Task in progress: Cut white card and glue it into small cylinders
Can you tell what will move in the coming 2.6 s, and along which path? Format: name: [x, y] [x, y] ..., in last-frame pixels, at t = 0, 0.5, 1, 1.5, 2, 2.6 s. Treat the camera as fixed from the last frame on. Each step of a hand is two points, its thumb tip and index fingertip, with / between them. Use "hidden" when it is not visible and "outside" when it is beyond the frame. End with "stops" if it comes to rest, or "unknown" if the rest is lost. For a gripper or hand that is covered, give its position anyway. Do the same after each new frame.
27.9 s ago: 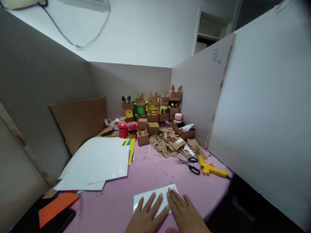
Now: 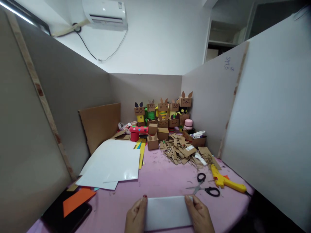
folded white card: [167, 212] [168, 212] [167, 209] [166, 210] [165, 208] [170, 205]
left hand: [148, 196]/[147, 211] [151, 197]/[151, 208] [150, 194]/[148, 209] [166, 220]/[168, 201] [161, 218]/[162, 199] [158, 206]/[160, 191]
right hand: [187, 195]/[185, 207] [186, 195]/[185, 204] [181, 189]/[181, 197] [181, 193]/[177, 192] outside/[167, 208] [202, 194]/[199, 186]

